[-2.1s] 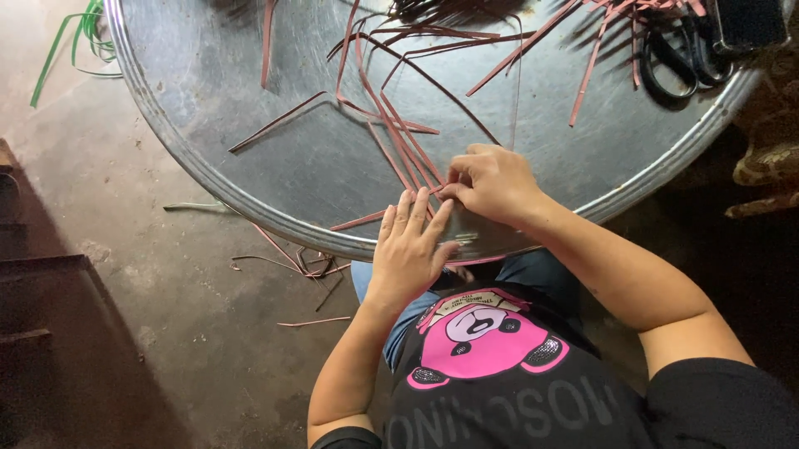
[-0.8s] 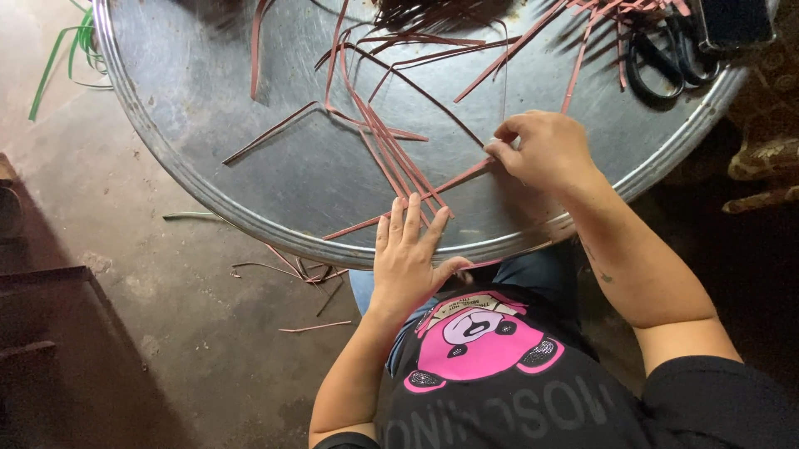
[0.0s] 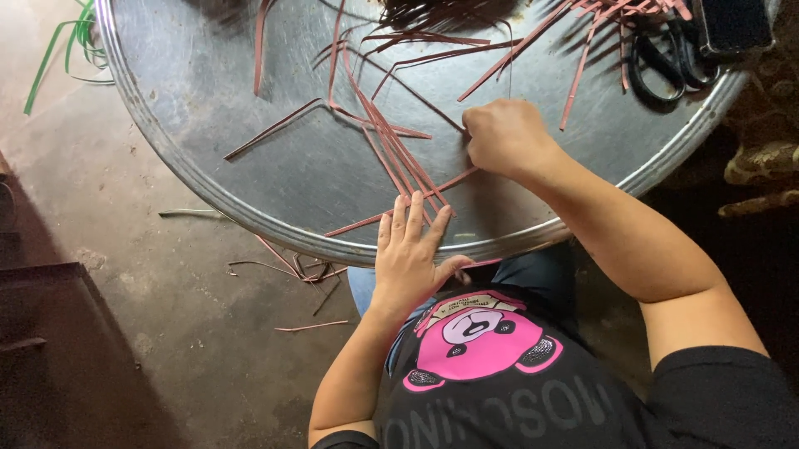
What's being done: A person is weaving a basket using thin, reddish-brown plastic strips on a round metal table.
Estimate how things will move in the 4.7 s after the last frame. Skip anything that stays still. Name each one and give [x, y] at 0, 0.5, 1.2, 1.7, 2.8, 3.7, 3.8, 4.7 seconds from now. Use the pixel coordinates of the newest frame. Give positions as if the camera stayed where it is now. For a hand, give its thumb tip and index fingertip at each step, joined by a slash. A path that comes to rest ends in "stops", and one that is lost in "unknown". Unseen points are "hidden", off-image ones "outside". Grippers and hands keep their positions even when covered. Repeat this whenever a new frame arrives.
long reddish-brown plastic strip: [406, 87] [398, 116] [391, 121] [413, 122] stops
long reddish-brown plastic strip: [581, 65] [581, 65] [581, 65] [581, 65] [569, 61] [559, 52] [563, 50] [479, 110]
right hand: [478, 139]/[474, 137] [438, 150]/[429, 143] [435, 152]/[433, 150] [480, 130]/[481, 126] [559, 94]/[556, 82] [542, 101]/[541, 81] [549, 115]/[548, 80] [485, 161]/[474, 149]

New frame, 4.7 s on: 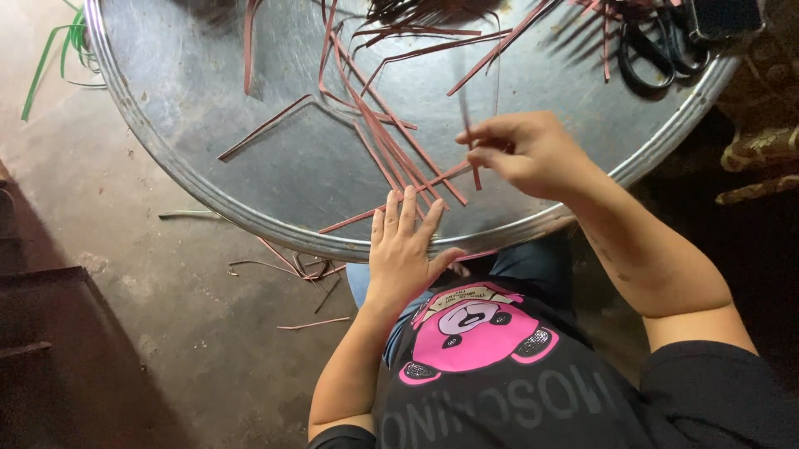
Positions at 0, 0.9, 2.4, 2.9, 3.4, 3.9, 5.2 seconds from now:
long reddish-brown plastic strip: [463, 100] [405, 98] [412, 101] stops
bent reddish-brown plastic strip: hidden hidden [488, 32] [606, 27] [416, 133] [376, 134] [384, 132]
folded reddish-brown plastic strip: [422, 188] [421, 190] [403, 201] stops
left hand: [467, 252]/[441, 202] [468, 255]/[438, 198] [492, 257]/[479, 187] [489, 260]/[476, 188] [488, 265]/[477, 188] stops
right hand: [472, 152]/[462, 140] [451, 163]/[451, 154] [526, 103]/[531, 107] [615, 112]/[613, 111] [496, 177]/[500, 178] [487, 180]/[489, 183] [488, 187]/[486, 192]

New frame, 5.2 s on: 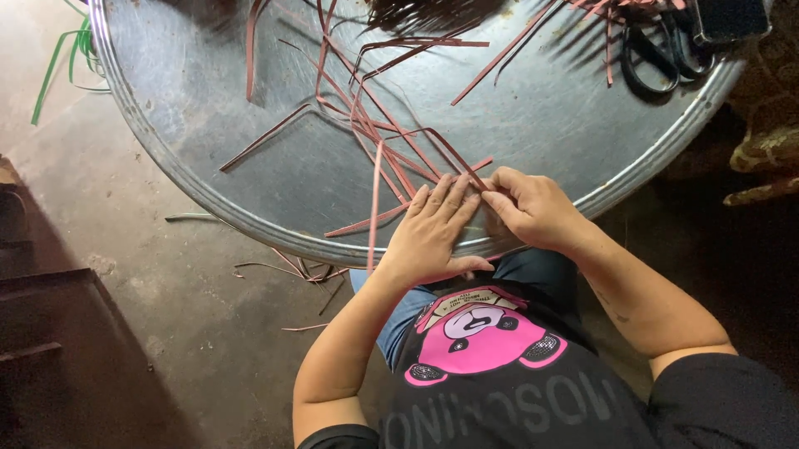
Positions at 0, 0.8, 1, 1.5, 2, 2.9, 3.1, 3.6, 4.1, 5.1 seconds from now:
bent reddish-brown plastic strip: [385, 138] [445, 68] [414, 92] [447, 37] [527, 76] [503, 71] [509, 75] [517, 70] [528, 63] [542, 119]
right hand: [489, 193]/[487, 197] [495, 192]/[493, 202] [492, 192]/[490, 199] [471, 134]/[469, 128] [449, 121]/[458, 123] [479, 143]/[496, 140] [446, 142]/[448, 149] [424, 148]/[430, 159] [417, 154]/[428, 162] [424, 146]/[412, 144]

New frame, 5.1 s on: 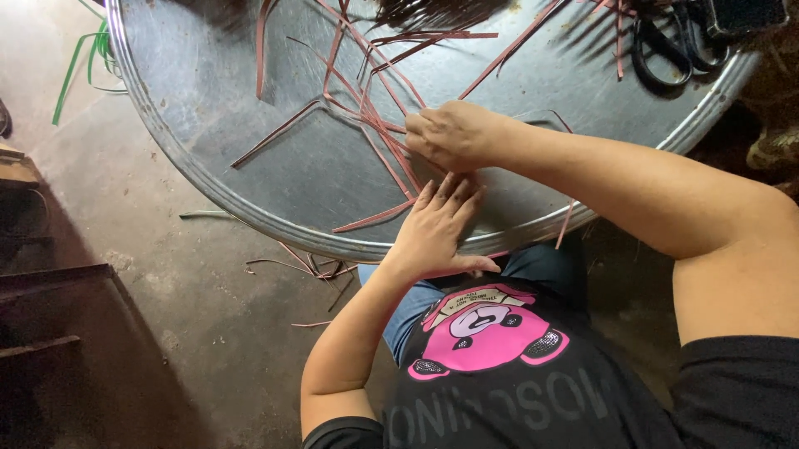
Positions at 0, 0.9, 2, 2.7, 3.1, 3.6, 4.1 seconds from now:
bent reddish-brown plastic strip: [549, 114] [529, 105] [534, 114] [532, 240] [535, 248] [525, 136] [518, 96]
right hand: [431, 141]/[419, 140] [423, 150]/[422, 145] [417, 152]/[421, 145] [423, 148]/[422, 137] [418, 150]/[417, 138] [413, 146]/[415, 144] [407, 148]/[413, 150]

